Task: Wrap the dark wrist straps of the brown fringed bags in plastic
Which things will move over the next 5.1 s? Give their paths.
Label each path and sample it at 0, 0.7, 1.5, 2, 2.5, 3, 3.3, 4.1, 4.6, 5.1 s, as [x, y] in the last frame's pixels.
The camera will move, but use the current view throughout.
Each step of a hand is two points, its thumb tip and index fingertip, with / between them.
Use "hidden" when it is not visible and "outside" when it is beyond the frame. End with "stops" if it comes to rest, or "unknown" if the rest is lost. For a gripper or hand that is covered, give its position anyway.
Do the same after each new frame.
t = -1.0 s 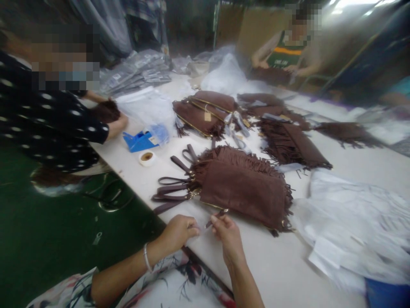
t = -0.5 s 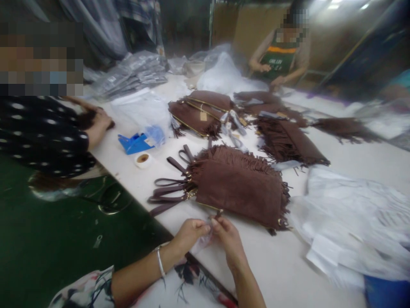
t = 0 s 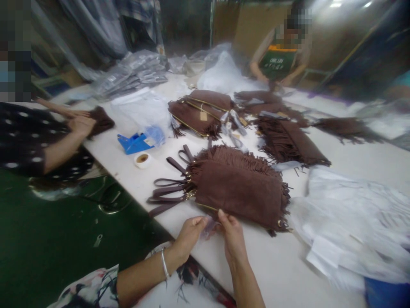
small clear plastic sleeve: [208, 228] [215, 225] [219, 223] [217, 223] [219, 225] [219, 224] [217, 227] [217, 227] [218, 224] [215, 227]
left hand: [209, 218]/[214, 228] [215, 217]/[219, 222] [218, 211]/[221, 219] [214, 214]/[220, 216] [219, 214]/[219, 215] [219, 210]/[217, 214] [217, 212]/[216, 214] [219, 212]/[216, 214] [219, 212]/[216, 213] [220, 213]/[217, 216]
right hand: [221, 212]/[218, 217] [224, 213]/[220, 219] [223, 216]/[219, 216] [226, 216]/[223, 219] [227, 217]/[224, 219] [224, 218]/[222, 218] [225, 217]/[223, 217] [226, 217]/[225, 217] [223, 221]/[220, 217] [224, 217]/[222, 216]

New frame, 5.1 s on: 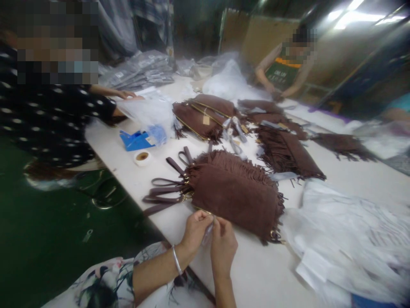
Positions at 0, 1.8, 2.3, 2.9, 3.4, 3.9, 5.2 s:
left hand: [214, 218]/[212, 221] [219, 226]/[215, 220] [215, 223]/[214, 218] stops

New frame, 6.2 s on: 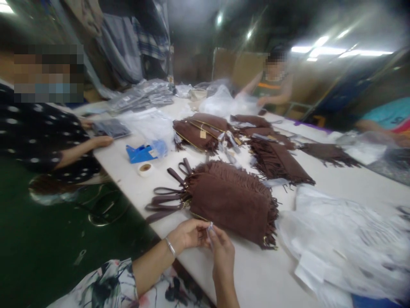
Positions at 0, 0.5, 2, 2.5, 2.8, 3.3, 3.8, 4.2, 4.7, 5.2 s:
small clear plastic sleeve: [210, 231] [214, 236] [218, 224] stops
long clear plastic sleeve: hidden hidden [338, 293] [305, 280] [304, 289] [291, 307] [223, 268] [173, 258] [164, 259] [153, 265]
brown fringed bag with wrist strap: [232, 205] [232, 205] hidden [231, 195] stops
right hand: [212, 231]/[211, 227] [210, 233]/[211, 226] [325, 299]/[318, 284] [311, 286]/[313, 301] [323, 305]/outside outside [247, 269]/[248, 284] [209, 244]/[210, 262] [196, 242]/[199, 256] [187, 248]/[187, 260]

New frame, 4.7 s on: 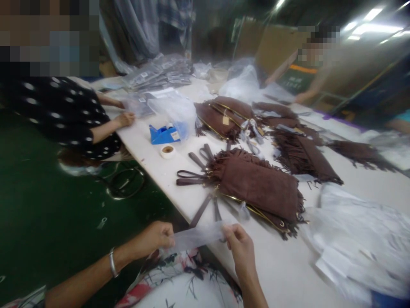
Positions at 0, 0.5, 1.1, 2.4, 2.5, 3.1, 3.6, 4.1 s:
long clear plastic sleeve: [195, 237] [186, 241] [200, 237] [202, 236] [202, 236] [203, 238] [200, 240] [187, 231]
left hand: [175, 242]/[170, 243] [167, 246]/[160, 253] [202, 234]/[198, 238] [196, 239]/[198, 240] [197, 239]/[198, 241] [198, 235]/[197, 241] [197, 237]/[194, 243] [184, 228]/[182, 234]
right hand: [226, 226]/[229, 239] [218, 230]/[217, 240] [214, 229]/[215, 244] [215, 235]/[213, 233] [216, 233]/[215, 230] [215, 240]/[212, 228] [223, 227]/[221, 228] [216, 222]/[215, 224]

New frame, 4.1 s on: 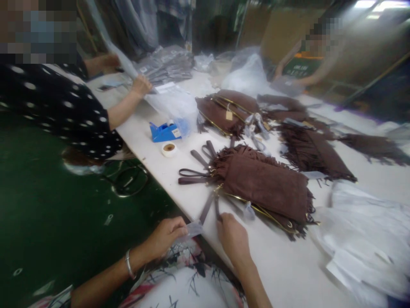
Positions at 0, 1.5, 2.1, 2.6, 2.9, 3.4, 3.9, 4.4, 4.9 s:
long clear plastic sleeve: [190, 232] [198, 222] [195, 215] [204, 232] [174, 229] [189, 223] [177, 223] [176, 223] [183, 223]
left hand: [187, 229]/[185, 235] [201, 218]/[201, 221] [193, 215]/[191, 219] [200, 238]/[198, 239] [184, 221]/[182, 226] [189, 218]/[186, 223] [176, 219]/[182, 222] [176, 218]/[181, 221] [188, 213]/[192, 217]
right hand: [220, 222]/[219, 224] [208, 209]/[211, 216] [216, 197]/[215, 199] [217, 213]/[217, 204] [209, 207]/[209, 210] [197, 207]/[203, 213] [203, 202]/[206, 198] [201, 200]/[209, 203] [205, 200]/[205, 206]

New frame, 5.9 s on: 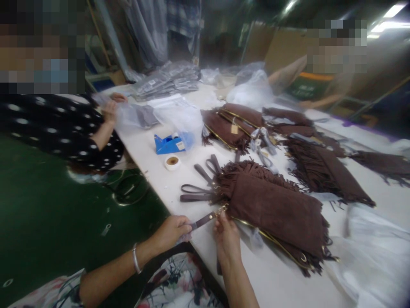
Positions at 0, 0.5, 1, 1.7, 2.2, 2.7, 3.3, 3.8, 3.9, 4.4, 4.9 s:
long clear plastic sleeve: [184, 238] [210, 226] [216, 220] [195, 235] [196, 233] [202, 230] [213, 222] [216, 221] [217, 222] [196, 237] [215, 220]
left hand: [193, 228]/[191, 235] [218, 213]/[216, 224] [224, 208]/[224, 215] [230, 206]/[230, 206] [228, 207]/[226, 210] [222, 206]/[222, 207] [222, 210]/[221, 214] [223, 213]/[221, 218] [224, 213]/[220, 218] [218, 217]/[215, 217] [217, 217]/[214, 216]
right hand: [222, 213]/[223, 214] [223, 216]/[221, 216] [222, 222]/[221, 220] [217, 222]/[214, 230] [222, 220]/[217, 223] [225, 220]/[221, 222] [223, 219]/[217, 223] [222, 221]/[218, 227] [220, 221]/[218, 228] [222, 219]/[219, 228] [222, 222]/[218, 224]

